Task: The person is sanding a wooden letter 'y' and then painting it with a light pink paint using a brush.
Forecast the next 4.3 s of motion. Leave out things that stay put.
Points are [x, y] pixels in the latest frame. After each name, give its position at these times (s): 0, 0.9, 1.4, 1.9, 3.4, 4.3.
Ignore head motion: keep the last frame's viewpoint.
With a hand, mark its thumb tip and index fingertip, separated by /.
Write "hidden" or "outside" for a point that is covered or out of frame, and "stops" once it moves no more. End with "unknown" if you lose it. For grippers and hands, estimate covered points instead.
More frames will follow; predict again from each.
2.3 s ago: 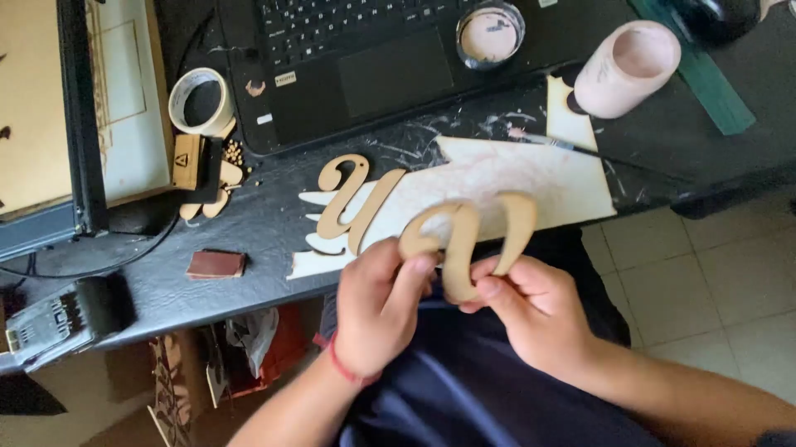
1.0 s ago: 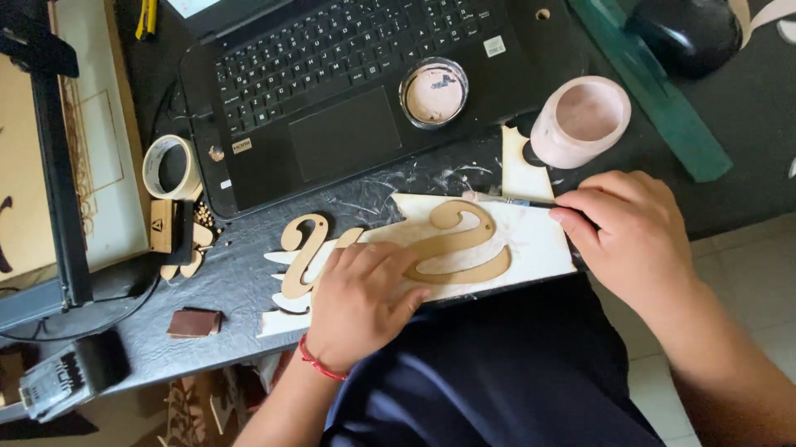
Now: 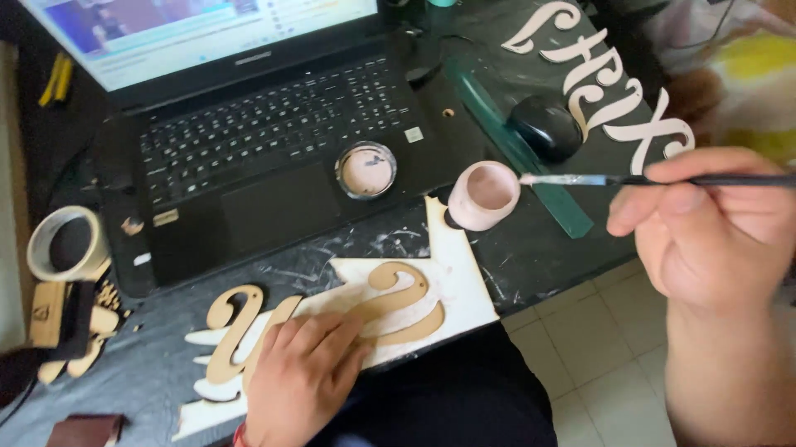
wooden cursive letter v: [389, 303] hidden hidden [377, 342] [370, 310] [365, 315]
black-handled paintbrush: [672, 180] [577, 151] [552, 166] [556, 163] [431, 274] [415, 273]
right hand: [676, 186]/[658, 172] [535, 194]/[546, 173] [534, 204]/[527, 185] [537, 208]/[548, 179] [439, 249]/[452, 253] [429, 240]/[438, 250]

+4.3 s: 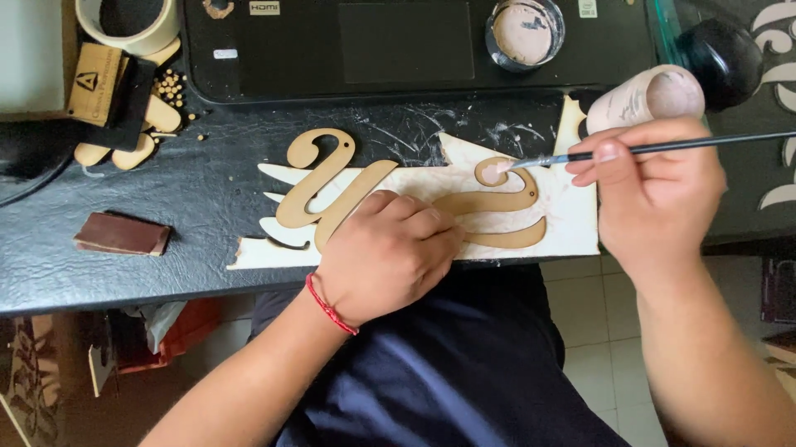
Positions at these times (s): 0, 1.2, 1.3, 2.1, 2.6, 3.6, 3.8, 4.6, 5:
black-handled paintbrush: [649, 149] [623, 157] [642, 146] [641, 142] [630, 151] [665, 143] [647, 148] [662, 138] [657, 134]
right hand: [604, 134]/[609, 150] [577, 144]/[586, 159] [599, 133]/[609, 148] [589, 126]/[594, 142] [577, 143]/[581, 158] [614, 134]/[641, 138] [593, 142]/[615, 144] [605, 130]/[625, 137] [601, 123]/[622, 128]

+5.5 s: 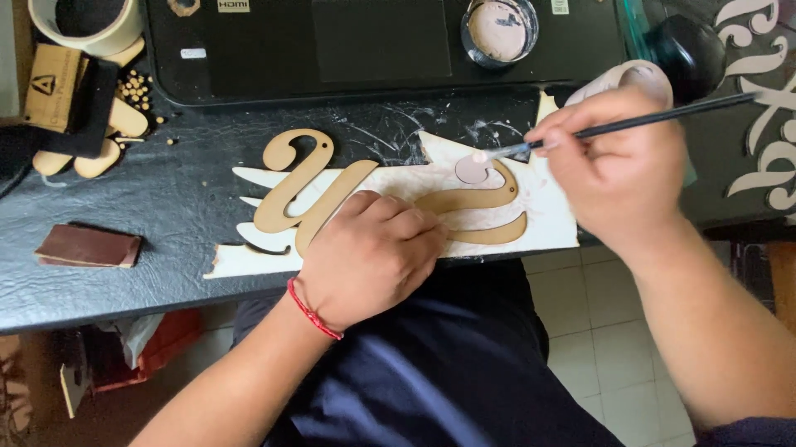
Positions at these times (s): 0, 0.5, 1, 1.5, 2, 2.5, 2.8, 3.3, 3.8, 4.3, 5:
black-handled paintbrush: [609, 128] [596, 128] [619, 152] [637, 162] [650, 162] [647, 193] [631, 211] [639, 216] [632, 219] [625, 202] [620, 201]
right hand: [548, 120]/[550, 136] [548, 131]/[547, 135] [568, 151]/[569, 152] [580, 159]/[588, 162] [592, 157]/[602, 163] [586, 183]/[594, 189] [576, 196]/[588, 201] [581, 196]/[588, 206] [574, 203]/[582, 210] [566, 185]/[572, 195] [562, 186]/[566, 191]

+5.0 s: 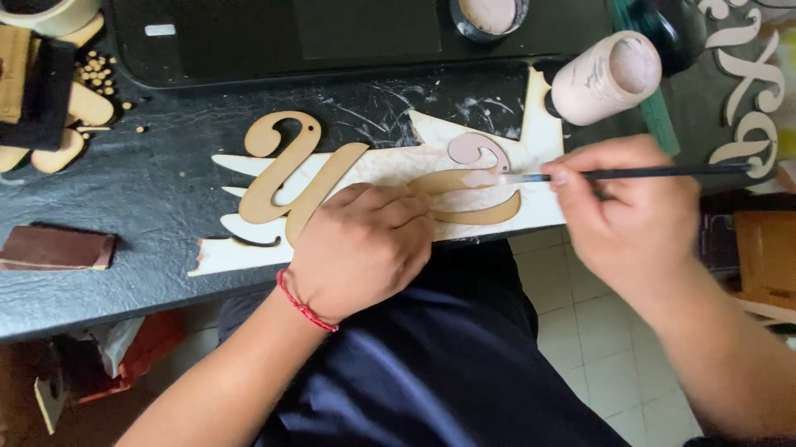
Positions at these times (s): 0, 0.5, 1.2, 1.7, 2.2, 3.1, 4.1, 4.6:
wooden cursive letter v: [456, 180] [456, 181] [457, 181] [458, 180] [458, 179] [463, 179] [475, 179] [491, 170]
black-handled paintbrush: [618, 174] [616, 160] [587, 186] [639, 167] [660, 142] [627, 218] outside [682, 89]
left hand: [434, 235]/[428, 224] [434, 235]/[428, 224] [433, 234]/[426, 225] [435, 237]/[427, 226] [435, 234]/[430, 226] [438, 231]/[434, 223] [444, 246]/[445, 228] [462, 231]/[455, 221]
right hand: [560, 162]/[564, 166] [553, 154]/[573, 155] [519, 175]/[539, 172] [583, 153]/[599, 161] [581, 136]/[593, 137] [567, 202]/[581, 202] outside [708, 108]/[700, 85]

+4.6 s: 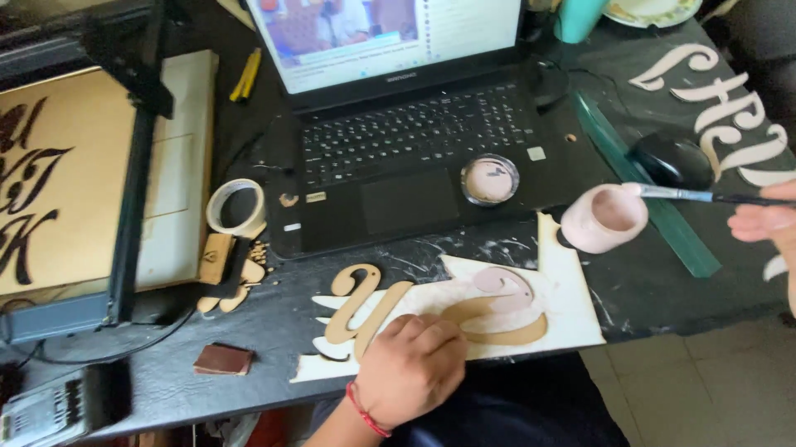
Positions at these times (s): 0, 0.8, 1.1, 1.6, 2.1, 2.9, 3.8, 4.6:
black-handled paintbrush: [734, 199] [718, 210] [691, 205] [756, 215] [575, 294] [542, 297] [531, 304] [554, 302]
left hand: [467, 356]/[463, 347] [465, 344]/[468, 341] [467, 346]/[469, 341] [476, 342]/[475, 331] [459, 361]/[459, 340] [475, 383]/[478, 343] [469, 387]/[478, 349] [464, 384]/[477, 348]
right hand: [771, 214]/[755, 193] [666, 195]/[690, 196] [646, 195]/[681, 199] outside/[773, 204] [561, 288]/[577, 285] [507, 297]/[518, 297] [494, 304]/[500, 307] [522, 300]/[521, 300]

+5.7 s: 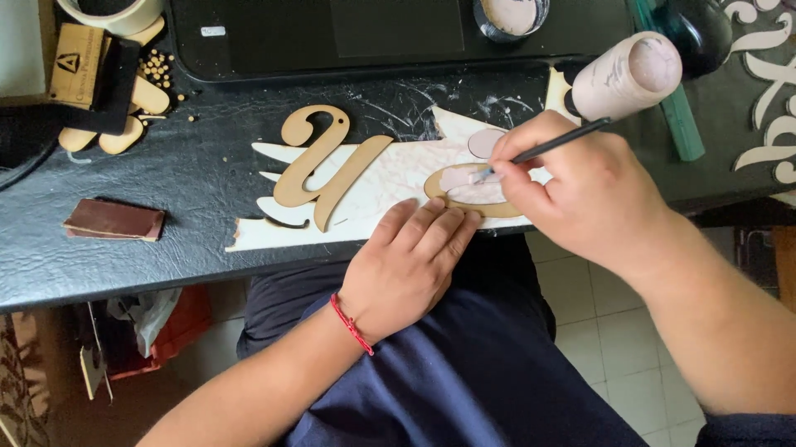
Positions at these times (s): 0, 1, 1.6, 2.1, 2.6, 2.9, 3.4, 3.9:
wooden cursive letter v: [478, 175] [479, 173] [479, 174] [479, 174] [476, 178] [478, 174] [482, 174] [498, 175]
black-handled paintbrush: [537, 150] [586, 132] [550, 142] [599, 121] [508, 114] [565, 108] [598, 93] outside
left hand: [459, 255]/[476, 213] [457, 253]/[476, 212] [458, 254]/[478, 214] [457, 255]/[477, 213] [458, 258]/[477, 215] [452, 256]/[476, 215] [455, 261]/[478, 216] [482, 265]/[492, 217]
right hand: [506, 164]/[507, 151] [547, 140]/[547, 133] [511, 150]/[514, 143] [560, 134]/[557, 132] [480, 135]/[478, 133] [533, 128]/[529, 129] [528, 95]/[530, 106] outside

